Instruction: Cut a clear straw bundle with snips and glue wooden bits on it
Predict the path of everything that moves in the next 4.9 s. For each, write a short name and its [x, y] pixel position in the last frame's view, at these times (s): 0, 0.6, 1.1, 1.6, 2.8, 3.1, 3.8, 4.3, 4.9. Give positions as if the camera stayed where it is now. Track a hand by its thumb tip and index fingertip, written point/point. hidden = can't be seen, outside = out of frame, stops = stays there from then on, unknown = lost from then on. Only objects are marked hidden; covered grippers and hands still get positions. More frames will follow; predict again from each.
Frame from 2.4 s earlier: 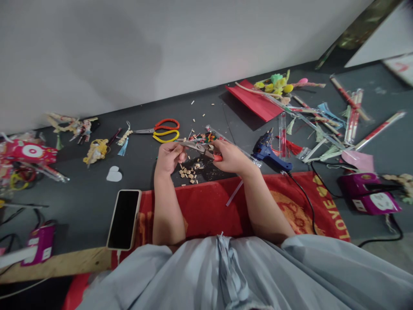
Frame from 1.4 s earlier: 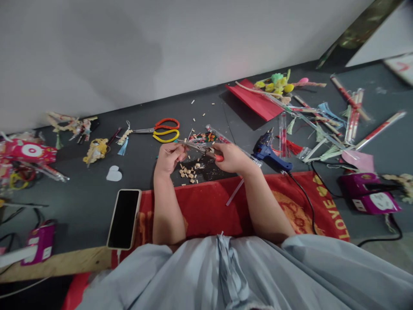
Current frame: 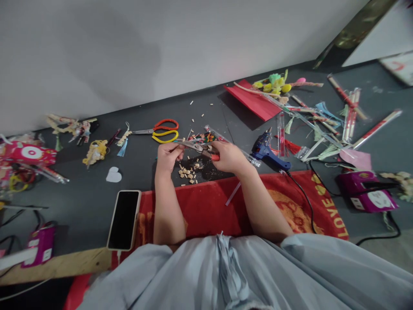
red-handled metal snips: [199, 148] [201, 148] [199, 148] [198, 147] [200, 148] [202, 145] [202, 139] [199, 142] [201, 136]
thin wooden stick: [181, 142] [183, 143] [182, 142] [181, 143] [181, 145] [180, 142] [179, 135] [177, 135] [182, 136]
left hand: [185, 145]/[184, 155] [186, 145]/[187, 152] [185, 146]/[181, 156] [183, 145]/[184, 152] [187, 145]/[189, 152] [186, 141]/[186, 149] [176, 134]/[181, 136] [176, 136]/[176, 139] [181, 136]/[184, 144]
right hand: [216, 160]/[212, 154] [218, 159]/[216, 157] [216, 160]/[213, 154] [216, 161]/[211, 151] [213, 157]/[212, 155] [213, 156]/[211, 154] [213, 156]/[213, 152] [214, 157]/[213, 151] [212, 153]/[210, 143]

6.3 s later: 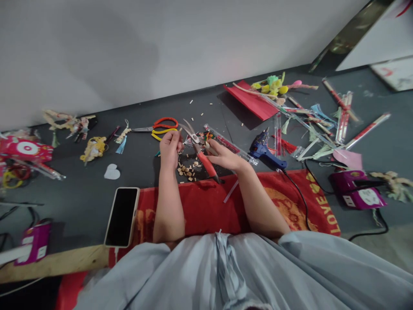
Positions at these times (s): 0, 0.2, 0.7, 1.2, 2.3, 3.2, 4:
thin wooden stick: [180, 132] [180, 131] [183, 132] [184, 133] [183, 131] [182, 132] [186, 123]
left hand: [178, 131]/[180, 139] [180, 132]/[182, 139] [184, 132]/[183, 141] [184, 133]/[184, 140] [183, 132]/[184, 136] [182, 133]/[184, 136] [184, 132]/[189, 135]

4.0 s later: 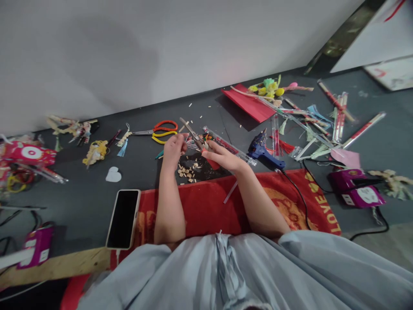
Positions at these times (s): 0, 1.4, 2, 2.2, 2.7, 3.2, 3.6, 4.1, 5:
thin wooden stick: [185, 126] [178, 132] [176, 135] stops
left hand: [183, 134]/[188, 137] [181, 140]/[180, 138] [176, 139]/[176, 141] [177, 139]/[177, 141] [177, 139]/[177, 141] [176, 136]/[176, 137] [175, 137]/[177, 141] stops
right hand: [201, 153]/[201, 150] [205, 160]/[202, 148] stops

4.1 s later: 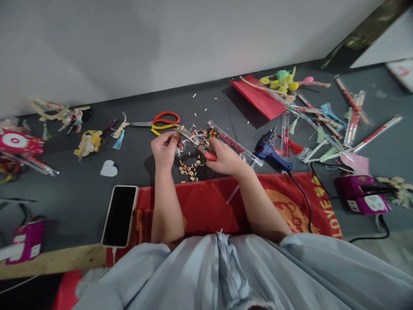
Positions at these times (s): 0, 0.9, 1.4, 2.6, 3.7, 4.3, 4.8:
red-handled metal snips: [196, 142] [195, 142] [195, 143] [197, 145] [201, 133] stops
thin wooden stick: [179, 129] [178, 129] [178, 131] [180, 133] [186, 115] [185, 112] [186, 112]
left hand: [178, 132]/[181, 138] [178, 132]/[181, 136] [178, 135]/[182, 143] [181, 135]/[183, 144] [182, 131]/[192, 130] [207, 148]/[205, 135] [212, 156]/[206, 135]
right hand: [209, 161]/[206, 151] [208, 160]/[206, 152] [209, 163]/[204, 149] [214, 163]/[214, 157] [200, 158]/[201, 152] [197, 158]/[196, 137] [199, 154]/[198, 147]

